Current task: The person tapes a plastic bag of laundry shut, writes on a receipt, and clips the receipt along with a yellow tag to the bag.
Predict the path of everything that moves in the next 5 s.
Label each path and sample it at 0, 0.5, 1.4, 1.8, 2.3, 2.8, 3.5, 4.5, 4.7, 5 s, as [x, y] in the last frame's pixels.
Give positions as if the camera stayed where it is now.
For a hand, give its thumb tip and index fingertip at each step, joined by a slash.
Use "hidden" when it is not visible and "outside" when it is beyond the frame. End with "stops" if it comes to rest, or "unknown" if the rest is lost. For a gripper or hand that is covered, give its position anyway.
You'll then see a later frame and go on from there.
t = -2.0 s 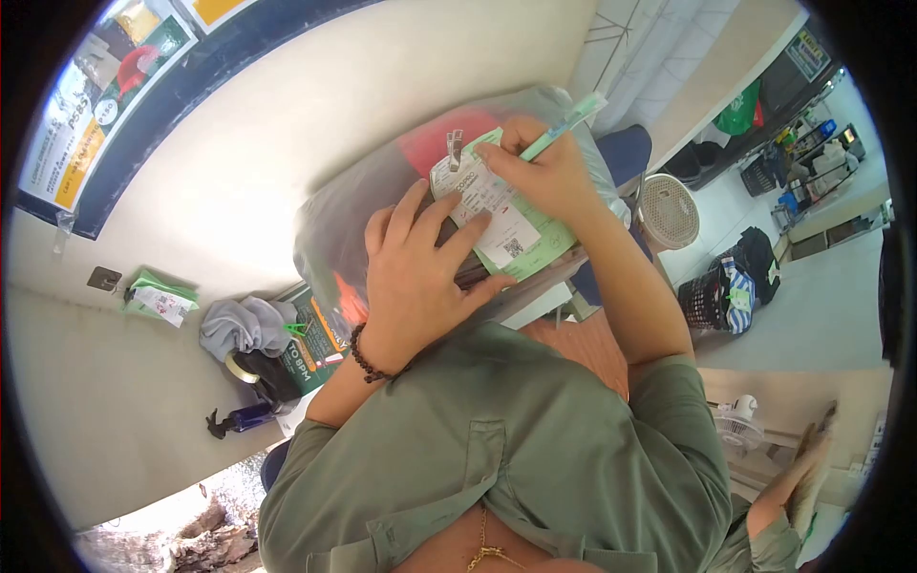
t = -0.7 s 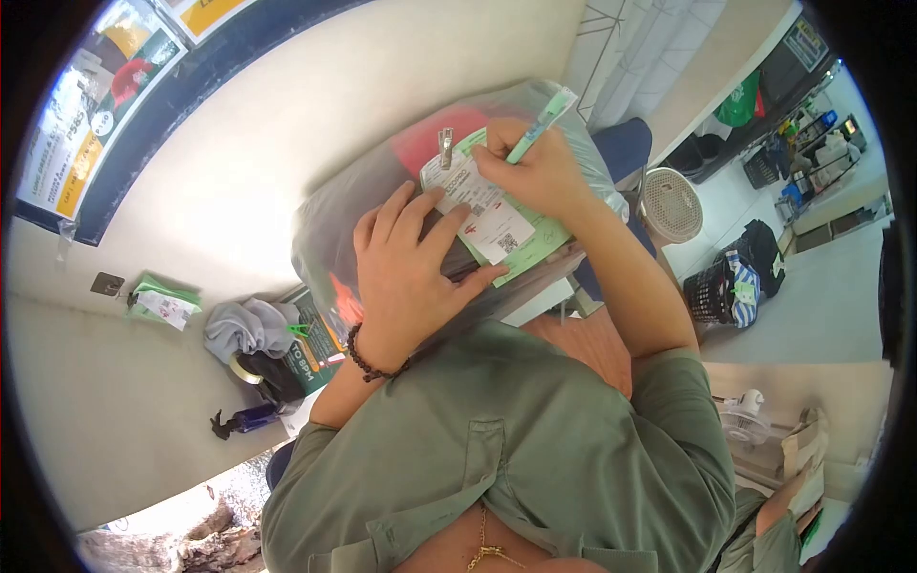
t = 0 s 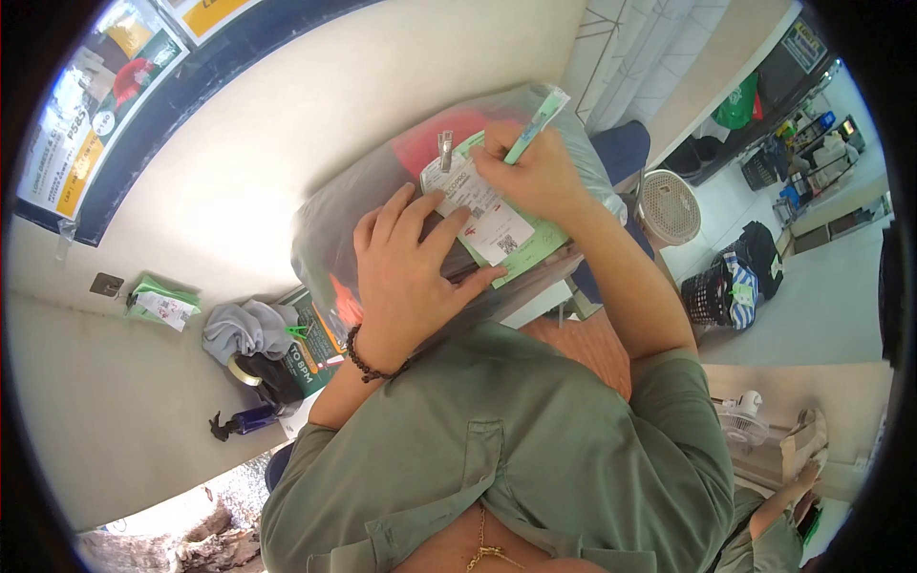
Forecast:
mint green pen: [533, 127] [549, 123] [429, 115] [502, 63] [566, 133] [543, 134] [546, 126] [539, 166] [549, 177] [477, 331]
clipped green and white receipts: [496, 212] [496, 212] [496, 212] [496, 212] [496, 212] [496, 212] [496, 212] [488, 224] [474, 229] [375, 350]
right hand: [478, 153]/[502, 159] [479, 147]/[504, 154] [435, 149]/[449, 131] [450, 95]/[457, 80] [476, 158]/[509, 157] [481, 158]/[499, 159] [484, 151]/[500, 150] [493, 150]/[502, 128] [475, 159]/[479, 136] [388, 323]/[383, 283]

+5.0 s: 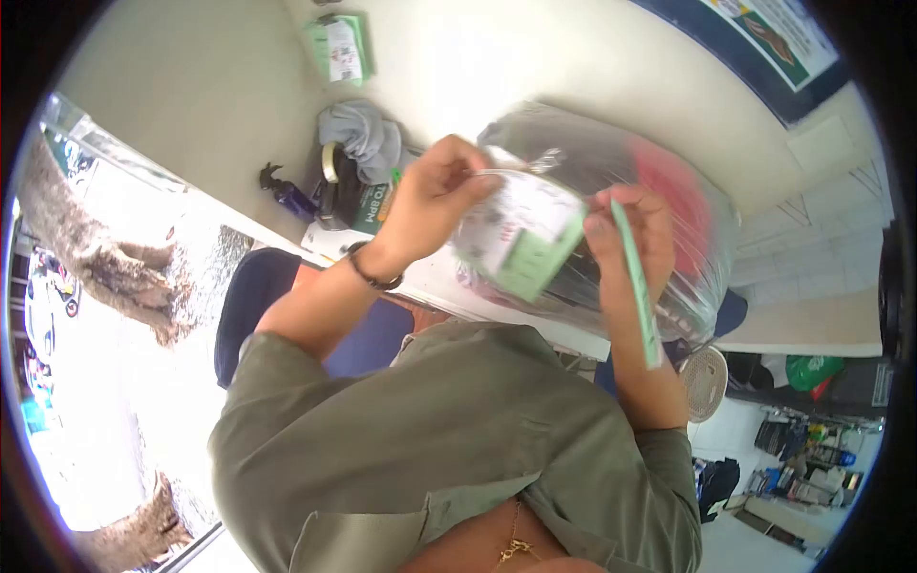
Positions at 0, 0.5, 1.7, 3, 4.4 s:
mint green pen: [636, 281] [424, 249] hidden [605, 234] [693, 179]
clipped green and white receipts: [519, 232] [389, 224] [408, 205] stops
white label with yellow backing: hidden hidden [502, 283] [491, 121] [637, 189]
left hand: [493, 181]/[483, 175] [373, 197]/[365, 193] [465, 288]/[468, 285] [448, 140]/[454, 116] [625, 203]/[632, 170]
right hand: [587, 217]/[613, 193] [396, 269]/[400, 293] [498, 325]/[493, 299] [543, 240]/[556, 227] [644, 161]/[659, 177]

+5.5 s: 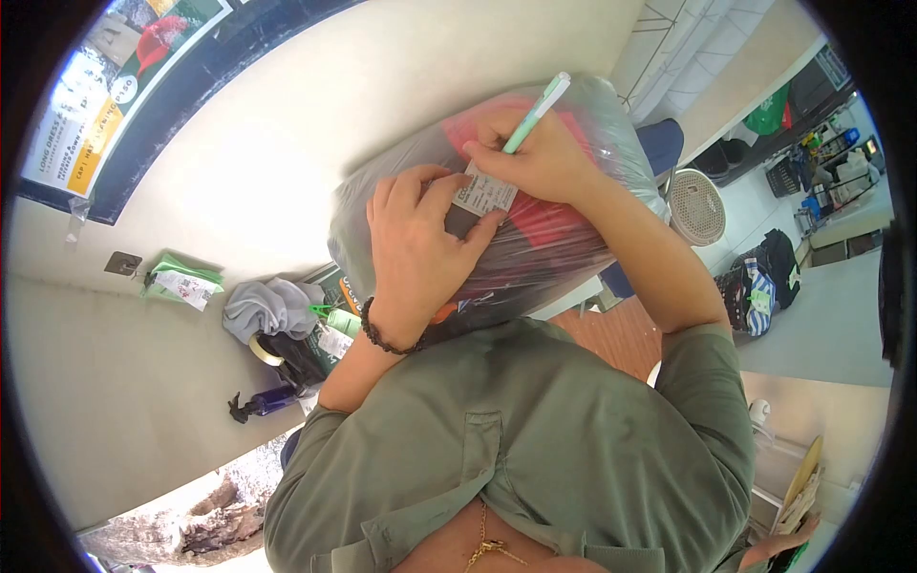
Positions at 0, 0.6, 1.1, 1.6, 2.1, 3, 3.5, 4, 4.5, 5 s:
mint green pen: [536, 113] [548, 102] [530, 115] [532, 112] [556, 93] [534, 109] [570, 89] [509, 183] [290, 263] hidden
left hand: [487, 216]/[466, 181] [488, 216]/[465, 181] [488, 215]/[466, 180] [487, 216]/[466, 182] [487, 216]/[466, 182] [489, 217]/[472, 179] [487, 217]/[472, 176] [487, 238]/[449, 169] [295, 289]/[285, 277] [331, 327]/[321, 319]
right hand: [476, 152]/[490, 150] [481, 138]/[497, 141] [474, 152]/[492, 147] [477, 149]/[492, 146] [482, 131]/[502, 135] [481, 144]/[495, 144] [503, 96]/[522, 115] [485, 156]/[481, 146] [472, 194]/[457, 146] [509, 174]/[503, 158]

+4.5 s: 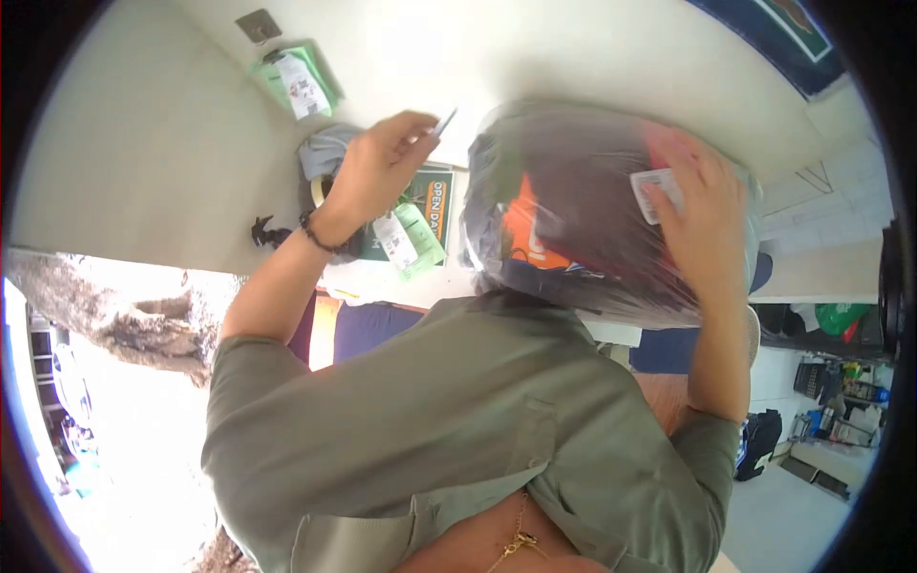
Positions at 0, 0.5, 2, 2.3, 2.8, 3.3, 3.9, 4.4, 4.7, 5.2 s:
white label with yellow backing: [659, 195] [669, 201] [549, 299] [588, 319] [609, 317] [620, 306] [636, 316] [640, 303] [631, 291] [617, 285]
left hand: [430, 150]/[425, 135] [402, 215]/[397, 202] [477, 310]/[482, 302] [517, 326]/[517, 317] [531, 316]/[533, 311] [551, 286]/[555, 283] [576, 280]/[581, 280] [573, 278]/[580, 275] [575, 287]/[579, 286] [573, 273]/[579, 276]
right hand: [647, 189]/[664, 146] [681, 196]/[684, 182] [516, 291]/[528, 270] [553, 308]/[564, 297] [573, 301]/[584, 290] [581, 289]/[580, 279] [598, 283]/[605, 278] [600, 282]/[595, 278] [596, 290]/[592, 289] [587, 290]/[585, 284]

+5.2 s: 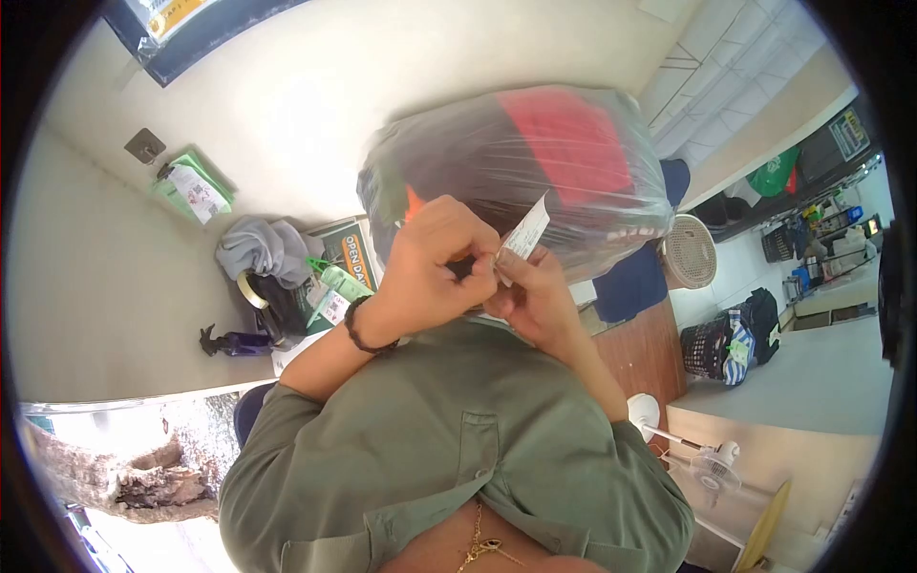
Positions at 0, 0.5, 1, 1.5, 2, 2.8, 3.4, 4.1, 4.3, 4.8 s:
white label with yellow backing: [524, 236] [509, 264] [501, 252] [510, 242] [491, 194] [487, 188] [501, 191] [523, 200] [531, 198] [529, 205]
left hand: [478, 244]/[484, 243] [478, 282]/[486, 282] [485, 283]/[491, 284] [483, 273]/[484, 268] [475, 255]/[480, 250] [473, 249]/[477, 239] [481, 252]/[487, 241] [487, 254]/[493, 245] [489, 254]/[495, 245] [492, 261]/[496, 255]
right hand: [501, 254]/[498, 252] [509, 281]/[496, 276] [501, 285]/[502, 288] [521, 279]/[519, 273] [503, 264]/[509, 252] [501, 261]/[505, 247] [508, 258]/[514, 250] [516, 259]/[523, 253] [516, 261]/[522, 255] [517, 268]/[523, 262]

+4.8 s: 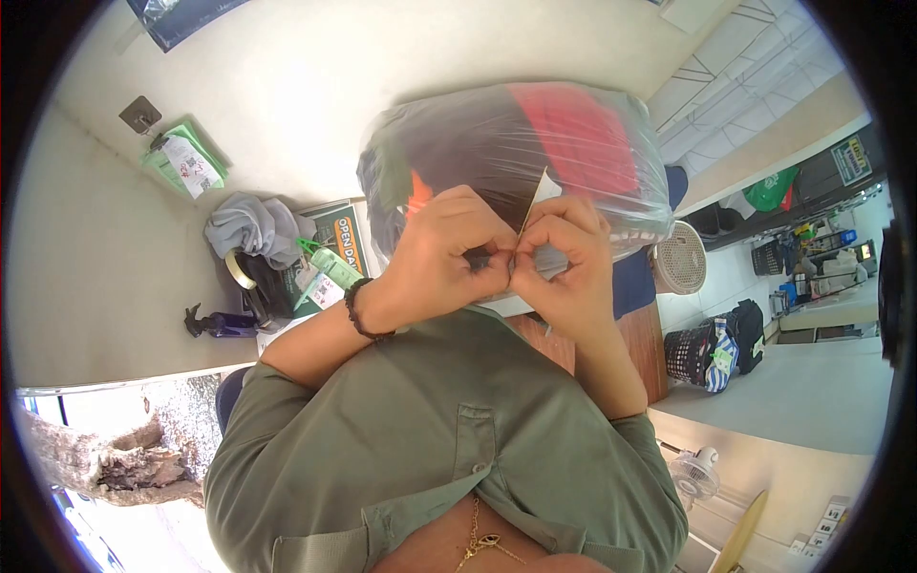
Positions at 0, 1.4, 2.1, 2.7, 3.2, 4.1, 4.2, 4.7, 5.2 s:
white label with yellow backing: [540, 201] [584, 212] [592, 214] [572, 197] [588, 218] [531, 153] [516, 147] [542, 158] [546, 147]
left hand: [498, 254]/[504, 248] [510, 224]/[515, 221] [506, 214]/[507, 208] [510, 215]/[511, 210] [508, 212]/[507, 204] [499, 207]/[498, 197] [501, 208]/[502, 198] [515, 216]/[520, 206] [506, 201]/[515, 196]
right hand: [522, 264]/[531, 257] [551, 217]/[547, 207] [534, 212]/[541, 202] [533, 214]/[529, 204] [534, 211]/[543, 199] [522, 224]/[526, 207] [522, 225]/[526, 207] [535, 219]/[546, 208] [532, 214]/[540, 200]

